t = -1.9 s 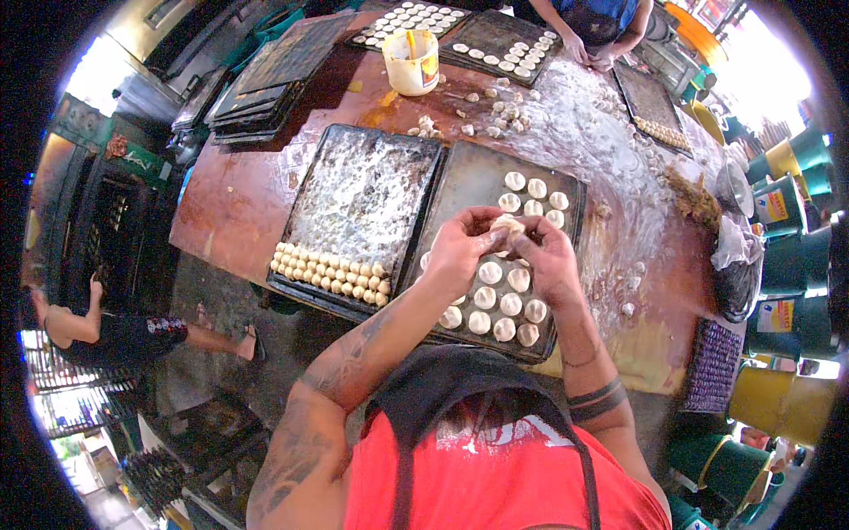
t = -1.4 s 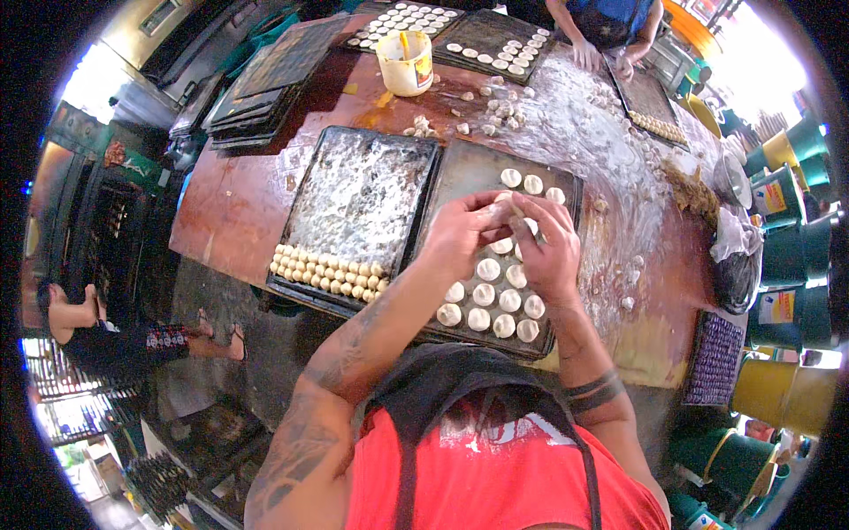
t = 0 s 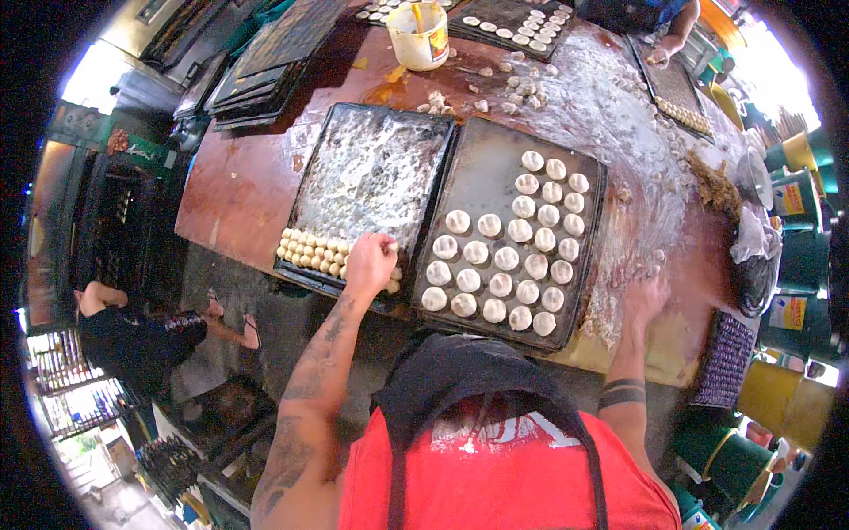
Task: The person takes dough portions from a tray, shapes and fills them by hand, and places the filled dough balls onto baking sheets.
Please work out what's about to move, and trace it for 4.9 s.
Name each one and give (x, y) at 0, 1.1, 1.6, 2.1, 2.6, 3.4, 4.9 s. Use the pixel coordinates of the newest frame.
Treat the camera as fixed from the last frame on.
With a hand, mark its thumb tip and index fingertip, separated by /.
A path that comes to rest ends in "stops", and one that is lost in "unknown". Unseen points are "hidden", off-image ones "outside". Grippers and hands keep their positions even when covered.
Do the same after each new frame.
filled dough ball: (391, 246) (549, 211) (523, 235) (523, 238) (526, 249) (497, 201) (497, 201)
left hand: (394, 250)/(389, 243) (538, 215)/(541, 210) (519, 232)/(521, 222) (518, 241)/(522, 237) (509, 253)/(516, 248) (423, 283)/(425, 271) (473, 235)/(481, 221)
right hand: (628, 276)/(643, 262) (549, 218)/(547, 207) (514, 256)/(526, 221) (504, 257)/(518, 226) (498, 263)/(505, 244) (508, 214)/(508, 194) (476, 240)/(480, 229)

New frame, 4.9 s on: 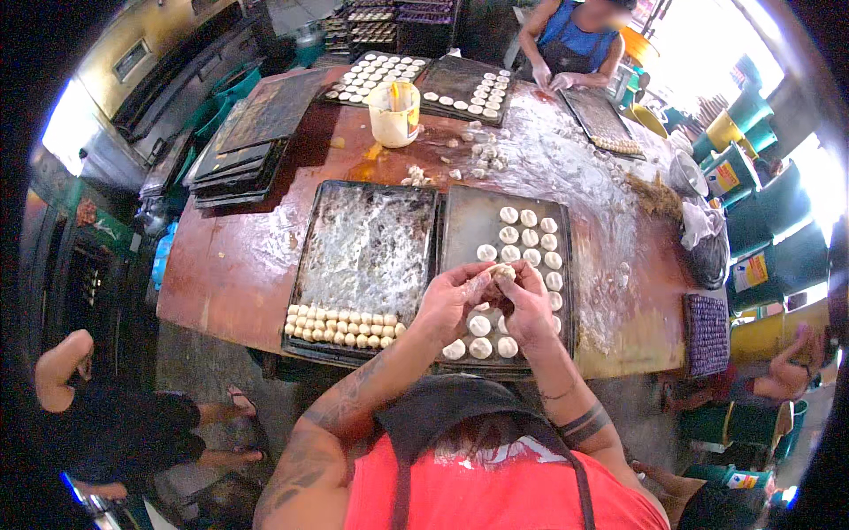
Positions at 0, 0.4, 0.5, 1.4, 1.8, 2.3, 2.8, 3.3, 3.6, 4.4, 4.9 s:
filled dough ball: (503, 273) (499, 268) (503, 266) (459, 254) stops
filled dough ball: hidden hidden hidden hidden hidden (403, 313) (506, 269) (532, 244) (520, 248) (487, 230) (484, 231)
left hand: (485, 280)/(487, 268) (493, 270)/(489, 257) (495, 272)/(492, 260) (403, 308)/(398, 278) (383, 318)/(384, 312) (400, 319)/(393, 316) (497, 271)/(493, 260) (515, 255)/(509, 238) (511, 255)/(504, 245) (450, 288)/(444, 250) (383, 326)/(373, 322)
right hand: (488, 284)/(488, 275) (512, 279)/(511, 255) (503, 289)/(505, 264) (459, 263)/(461, 247) (585, 233)/(587, 223) (600, 271)/(596, 265) (506, 277)/(507, 259) (526, 249)/(526, 239) (514, 268)/(514, 245) (489, 233)/(486, 222) (578, 246)/(582, 231)

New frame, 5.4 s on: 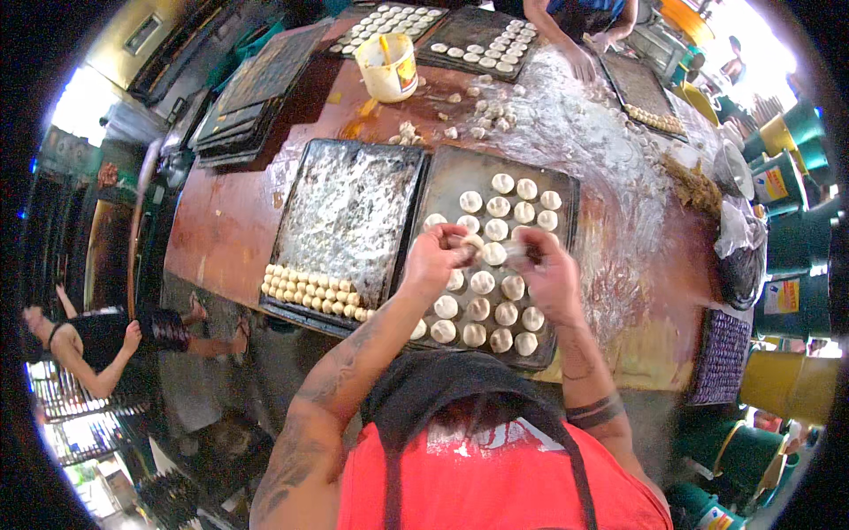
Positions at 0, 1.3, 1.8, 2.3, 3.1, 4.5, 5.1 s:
filled dough ball: (471, 242) (487, 237) (451, 198) stops
filled dough ball: hidden hidden hidden hidden hidden (460, 246) (489, 221)
bunch of floured dough pieces: (495, 115) (495, 115) (495, 115) (495, 115) (492, 119) (620, 307) (620, 307)
left hand: (467, 248)/(463, 234) (486, 236)/(494, 234) (418, 244)/(405, 219) (359, 269)/(357, 251) (372, 276)/(356, 251) (455, 244)/(453, 230) (480, 224)/(480, 212)
right hand: (525, 259)/(528, 236) (469, 249)/(477, 229) (459, 204)/(459, 192) (449, 136)/(455, 132) (485, 132)/(477, 119) (477, 258)/(477, 238) (490, 230)/(488, 214)

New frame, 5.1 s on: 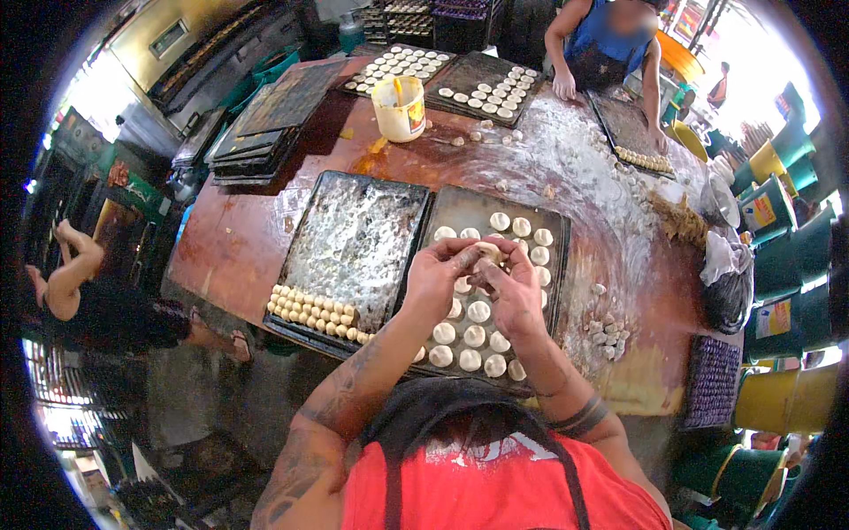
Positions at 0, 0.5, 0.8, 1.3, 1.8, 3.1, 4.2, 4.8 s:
filled dough ball: (486, 252) (478, 270) (467, 272) (474, 219) stops
filled dough ball: hidden hidden hidden hidden (350, 311) (486, 253) (452, 214) (449, 216)
left hand: (478, 256)/(478, 246) (477, 268)/(481, 258) (467, 275)/(470, 267) (398, 284)/(384, 250) (350, 314)/(346, 309) (479, 260)/(480, 248) (413, 304)/(401, 277) (400, 365)/(391, 357)
right hand: (486, 260)/(485, 247) (463, 289)/(462, 257) (461, 285)/(467, 262) (474, 226)/(481, 209) (591, 286)/(594, 270) (489, 264)/(493, 246) (456, 216)/(460, 205) (546, 268)/(544, 270)

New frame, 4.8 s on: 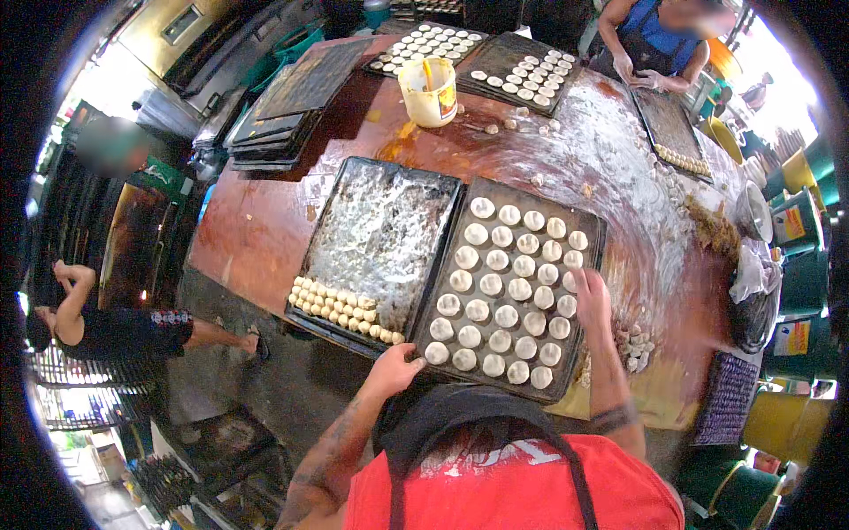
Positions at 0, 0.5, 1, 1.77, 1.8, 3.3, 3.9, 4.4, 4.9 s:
metal baking sheet with dough rounds: (515, 285) (518, 274) (483, 260) (230, 238) (234, 236) (247, 226) stops
filled dough ball: hidden hidden hidden hidden hidden (486, 306) (521, 298) (522, 294) (542, 322)
left hand: (424, 361)/(415, 351) (422, 345)/(431, 318) (397, 343)/(402, 296) (226, 306)/(218, 285) (229, 300)/(222, 281) (489, 308)/(486, 300) (516, 300)/(519, 284) (514, 296)/(520, 279) (543, 327)/(555, 316)
right hand: (580, 271)/(578, 272) (588, 352)/(583, 350) (590, 316)/(572, 314) (162, 365)/(163, 346) (159, 363)/(160, 343) (607, 325)/(610, 313) (525, 309)/(534, 287) (526, 294)/(534, 279) (525, 328)/(539, 308)

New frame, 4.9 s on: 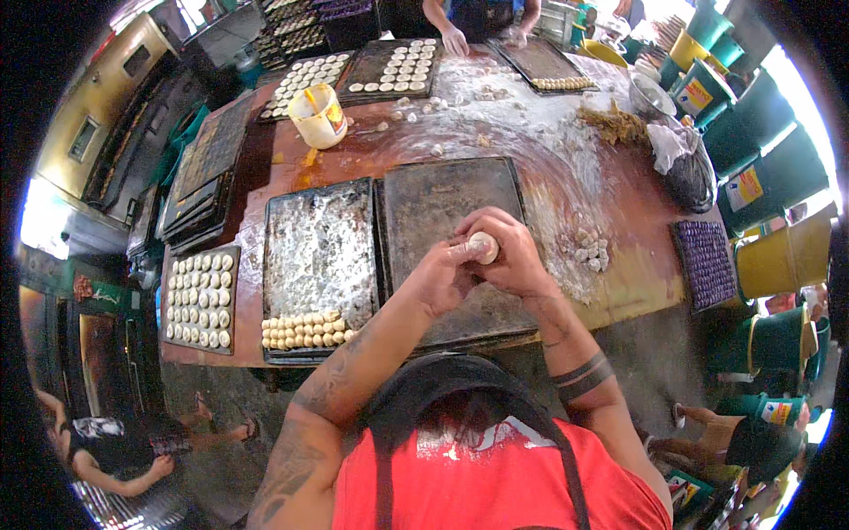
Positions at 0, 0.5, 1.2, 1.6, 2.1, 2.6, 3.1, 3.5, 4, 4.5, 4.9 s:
filled dough ball: (482, 246) (533, 299) (526, 311) (526, 311) (526, 311) (526, 311) (526, 311) (526, 311) (526, 311) (526, 311) hidden
filled dough ball: hidden hidden hidden (380, 292) (447, 252) (457, 229) (493, 252) (525, 280) (522, 288) (522, 288) hidden
filled dough ball: hidden hidden hidden hidden hidden hidden hidden hidden hidden (375, 306) (440, 251)
left hand: (483, 248)/(491, 237) (491, 279)/(490, 249) (382, 316)/(380, 316) (385, 299)/(382, 291) (437, 251)/(435, 242) (448, 237)/(444, 221) (488, 255)/(493, 246) (495, 277)/(494, 242) (437, 310)/(438, 299) (376, 312)/(374, 306) (437, 255)/(437, 245)
right hand: (470, 261)/(472, 235) (535, 295)/(535, 286) (587, 261)/(584, 249) (520, 262)/(518, 259) (445, 262)/(447, 242) (463, 243)/(461, 217) (474, 266)/(477, 244) (522, 275)/(522, 264) (557, 283)/(554, 269) (570, 249)/(566, 243) (450, 255)/(443, 246)

